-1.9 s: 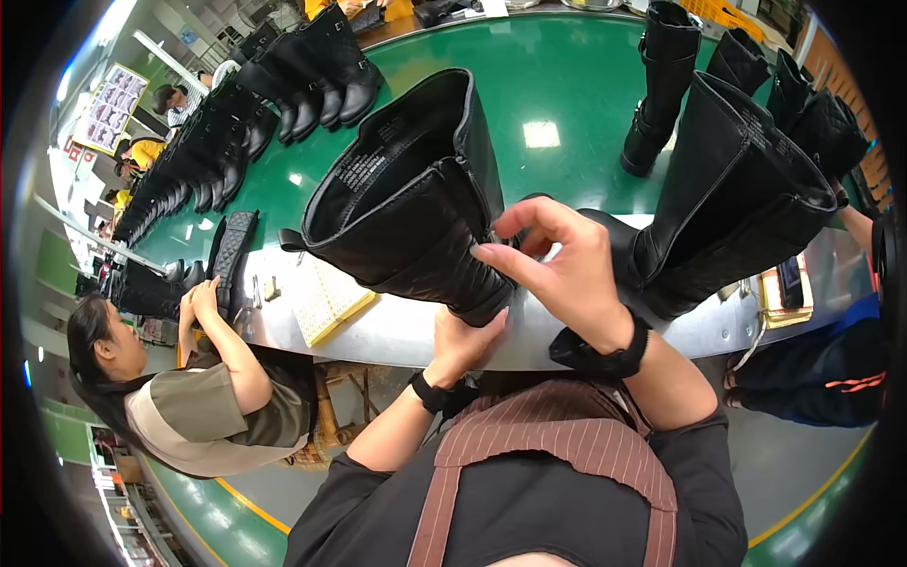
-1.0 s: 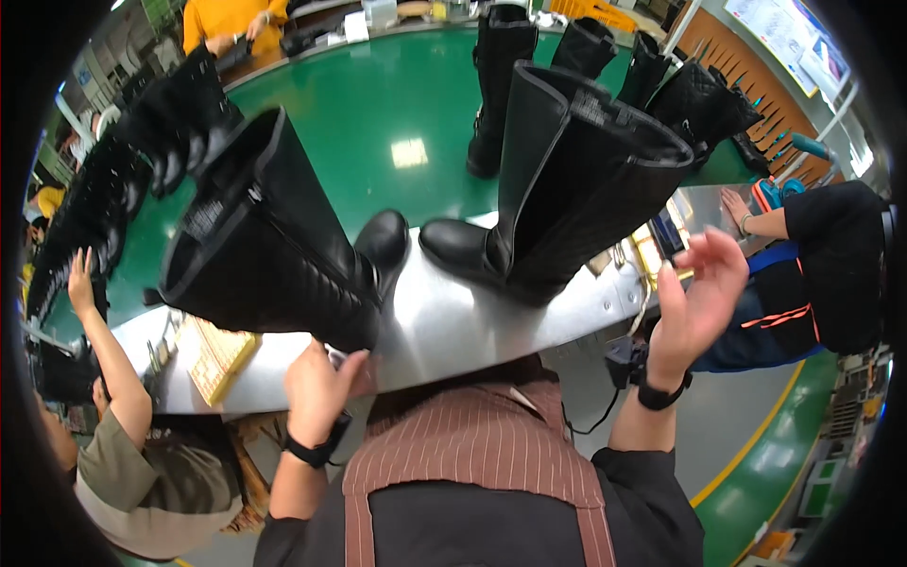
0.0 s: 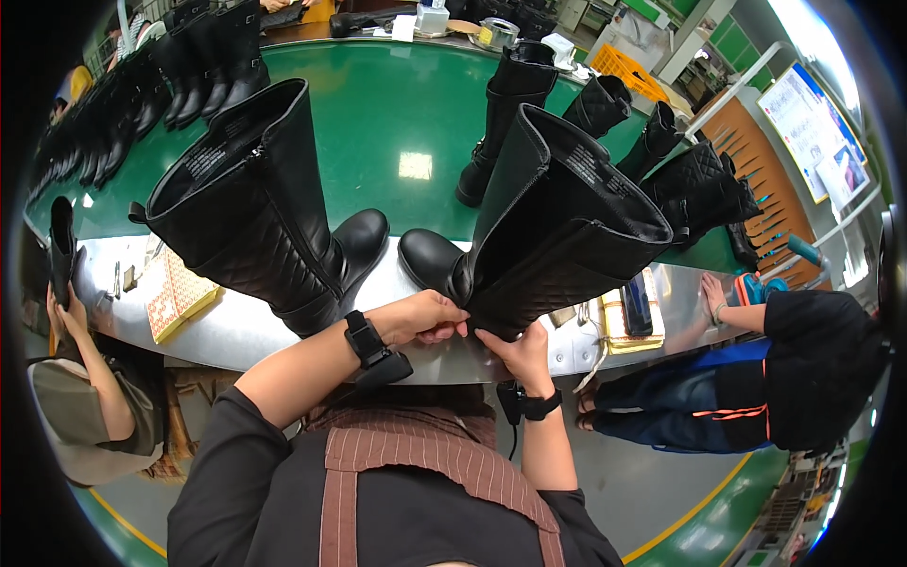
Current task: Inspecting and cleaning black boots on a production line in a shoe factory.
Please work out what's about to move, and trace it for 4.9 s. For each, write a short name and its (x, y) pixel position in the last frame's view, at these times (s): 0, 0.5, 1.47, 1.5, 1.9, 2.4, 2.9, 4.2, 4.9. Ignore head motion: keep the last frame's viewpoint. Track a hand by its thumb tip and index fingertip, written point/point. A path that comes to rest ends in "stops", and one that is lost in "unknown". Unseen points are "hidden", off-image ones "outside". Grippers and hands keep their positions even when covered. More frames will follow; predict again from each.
tall black quilted boot: (269, 227) (269, 227) (269, 227) (269, 227) (269, 227) (269, 227) (269, 227) (315, 292) (379, 154)
tall black quilted boot: (546, 234) (556, 239) (562, 226) (562, 228) (569, 226) (582, 237) (543, 239) (475, 339) (511, 178)
left hand: (467, 317)/(460, 334) (514, 257)/(497, 298) (523, 255)/(518, 205) (514, 252)/(503, 208) (527, 251)/(513, 247) (559, 213)/(568, 240) (286, 354)/(263, 338) (341, 275)/(371, 265) (321, 268)/(363, 260)
right hand: (480, 334)/(501, 306) (479, 334)/(500, 304) (479, 334)/(501, 302) (479, 334)/(501, 301) (477, 332)/(501, 302) (476, 333)/(500, 302) (469, 337)/(479, 299) (473, 295)/(487, 256) (507, 294)/(466, 273)

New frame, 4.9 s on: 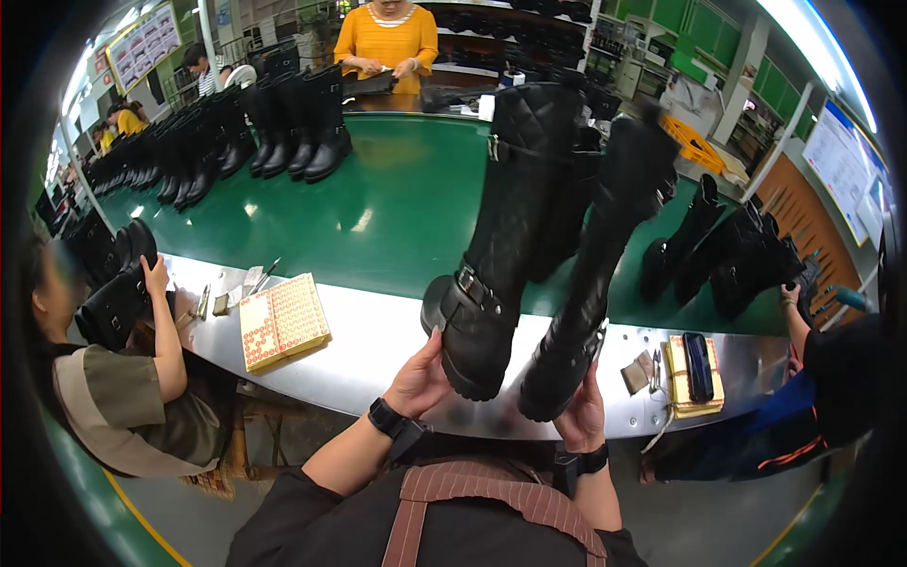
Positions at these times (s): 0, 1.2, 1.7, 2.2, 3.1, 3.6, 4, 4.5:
tall black quilted boot: (503, 241) (492, 263) (497, 277) (517, 260) (566, 385) (569, 397) (586, 341) (597, 298)
tall black quilted boot: (598, 262) (563, 268) (552, 283) (577, 311) (571, 432) (576, 445) (582, 292) (522, 288)
left hand: (436, 331)/(472, 328) (435, 325)/(471, 323) (438, 330)/(485, 330) (442, 329)/(487, 325) (487, 362)/(508, 349) (486, 374)/(511, 349) (504, 387)/(503, 344) (532, 395)/(531, 342)
right hand: (593, 363)/(559, 345) (595, 362)/(568, 343) (591, 360)/(557, 346) (542, 389)/(590, 332) (606, 386)/(602, 362) (623, 394)/(611, 369) (584, 325)/(600, 311) (538, 417)/(585, 367)

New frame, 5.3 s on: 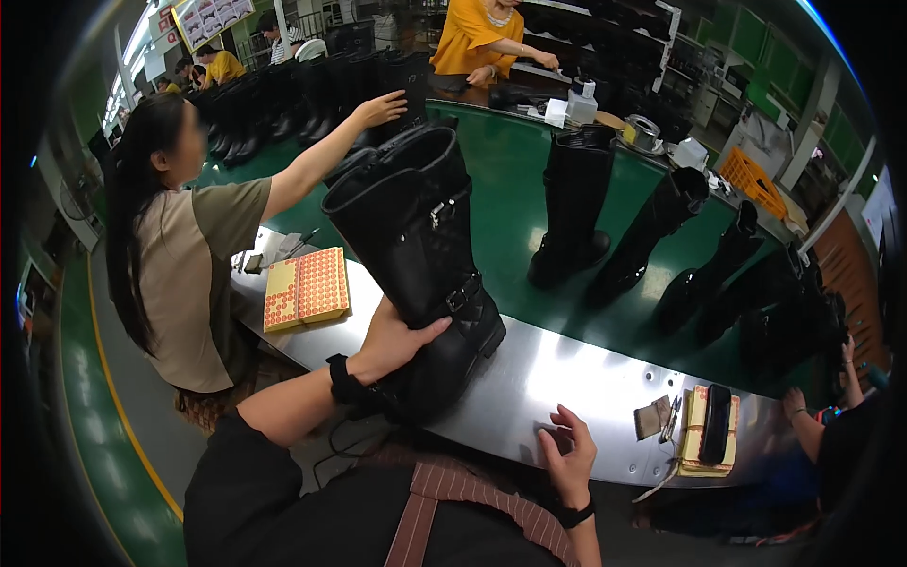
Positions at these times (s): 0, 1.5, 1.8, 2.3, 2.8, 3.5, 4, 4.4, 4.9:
tall black quilted boot: (425, 269) (514, 113) (496, 126) stops
tall black quilted boot: (361, 170) (479, 111) stops
tall black quilted boot: (709, 269) (709, 269) (709, 269) (709, 269) (709, 269) (709, 269) (709, 269) (679, 252) (553, 311)
tall black quilted boot: (751, 291) (751, 291) (751, 291) (751, 291) (751, 291) (751, 291) (725, 281) (712, 285) (689, 316)
left hand: (449, 325)/(428, 282) (509, 172)/(494, 158) (507, 247)/(505, 238) (461, 405)/(466, 402) (424, 390)/(430, 388) (382, 360)/(385, 360) (384, 362)/(388, 361) (384, 361)/(388, 360) (517, 387)/(521, 274)
right hand: (540, 437)/(557, 409) (556, 437)/(563, 427) (556, 433)/(559, 428) (557, 430)/(559, 429) (570, 441)/(579, 428) (783, 309)/(800, 281) (758, 272)/(762, 217) (705, 251)/(730, 231) (670, 313)/(698, 307)

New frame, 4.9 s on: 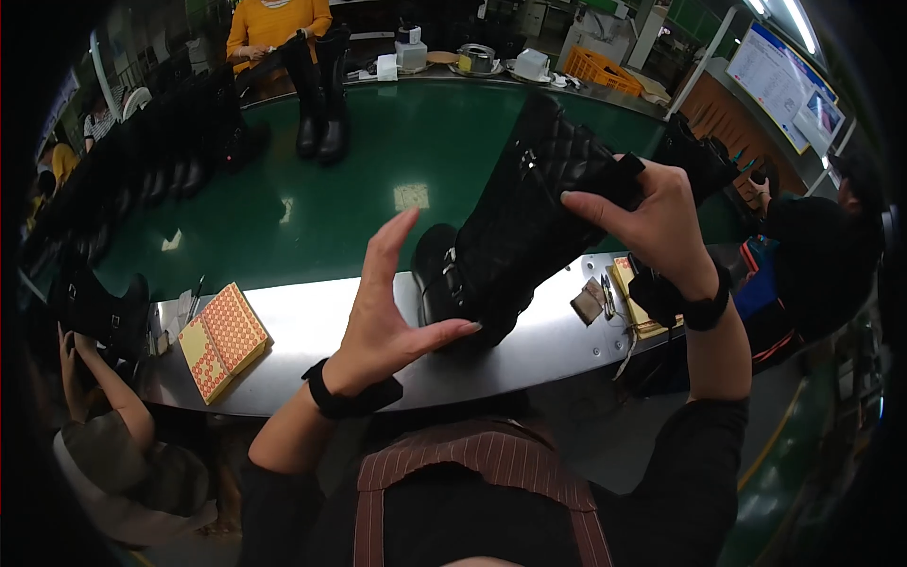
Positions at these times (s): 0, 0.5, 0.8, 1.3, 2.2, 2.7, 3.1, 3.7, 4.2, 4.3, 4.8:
tall black quilted boot: (503, 227) (477, 294) (478, 282) (522, 301) (480, 299) (492, 307) (447, 281) (459, 325) (449, 306) (420, 299) (415, 287)
tall black quilted boot: (595, 198) (554, 233) (572, 237) (599, 227) stops
small brown cleaning pad: (588, 302) (588, 302) (588, 302) (591, 300) (624, 323) (597, 311) (597, 287) (508, 295) (597, 259) (638, 287) (584, 305)
left hand: (465, 327)/(421, 222) (497, 298)/(471, 249) (475, 287)/(466, 238) (569, 291)/(551, 239) (484, 216)/(499, 250) (494, 240)/(507, 253) (421, 209)/(437, 214) (445, 258)/(473, 265) (398, 251)/(426, 251) (354, 236)/(379, 227) (368, 212)/(384, 220)
right hand: (576, 202)/(598, 188) (610, 211)/(598, 150) (610, 233)/(603, 186) (584, 309)/(599, 299) (619, 314)/(623, 309) (577, 317)/(586, 323) (587, 271)/(587, 280) (507, 298)/(524, 291) (578, 258)/(589, 267) (639, 269)/(629, 270) (588, 306)/(596, 300)

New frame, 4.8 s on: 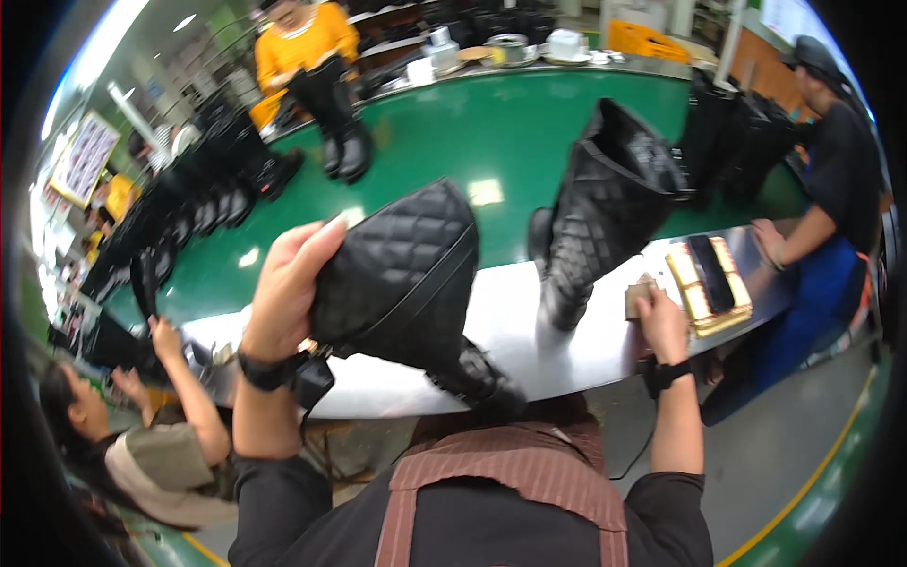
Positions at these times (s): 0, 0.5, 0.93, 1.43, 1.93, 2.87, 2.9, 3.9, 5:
tall black quilted boot: (404, 298) (397, 253) (430, 253) (373, 271) (392, 252) (359, 266) (356, 266) (344, 295) (344, 271)
tall black quilted boot: (602, 213) (602, 213) (602, 213) (595, 214) (561, 227) (551, 214) stops
left hand: (337, 232)/(360, 236) (382, 203)/(310, 174) (384, 288)/(369, 243) (399, 356)/(317, 279) (450, 343)/(403, 300) (406, 368)/(402, 331) (406, 367)/(401, 330) (313, 383)/(306, 385) (419, 362)/(411, 336)
right hand: (642, 301)/(652, 294) (641, 308)/(654, 313) (625, 314)/(647, 281) (549, 317)/(585, 265) (511, 329)/(539, 291) (423, 317)/(432, 278) (414, 310)/(425, 270) (434, 249)/(441, 281) (425, 339)/(434, 356)

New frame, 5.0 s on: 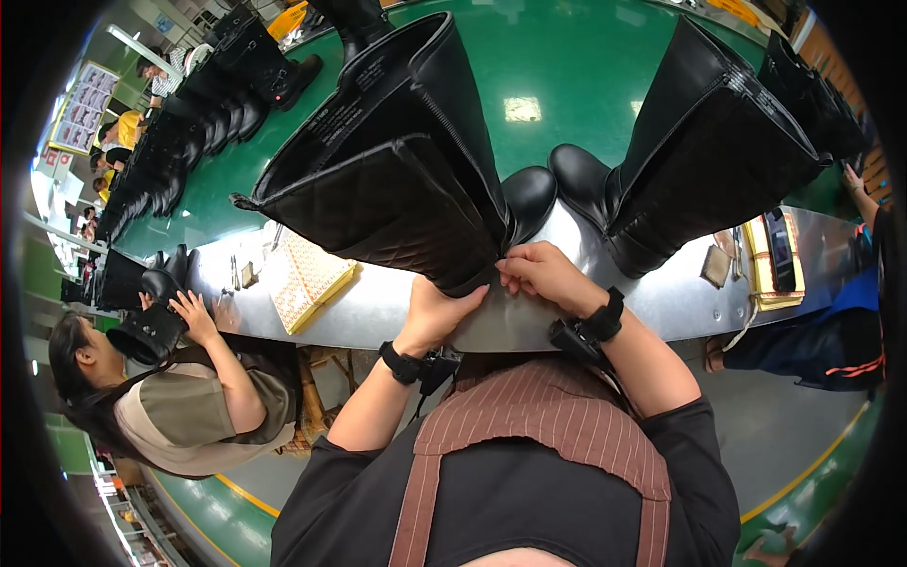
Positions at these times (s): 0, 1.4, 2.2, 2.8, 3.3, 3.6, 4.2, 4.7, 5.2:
tall black quilted boot: (687, 163) (687, 163) (687, 163) (703, 152) (679, 143) (660, 145) (675, 152) (674, 152) (643, 147)
left hand: (485, 290)/(477, 259) (431, 194)/(279, 175) (480, 274)/(455, 252) (583, 271)/(567, 243) (598, 248)/(597, 177) (601, 259)/(595, 196) stops
right hand: (496, 264)/(503, 284) (486, 195)/(479, 224) (616, 184)/(616, 141) (773, 165)/(798, 148) (642, 260)/(649, 254) (638, 246)/(643, 258) (700, 217)/(685, 234) (785, 141)/(763, 172) (706, 227)/(717, 191)

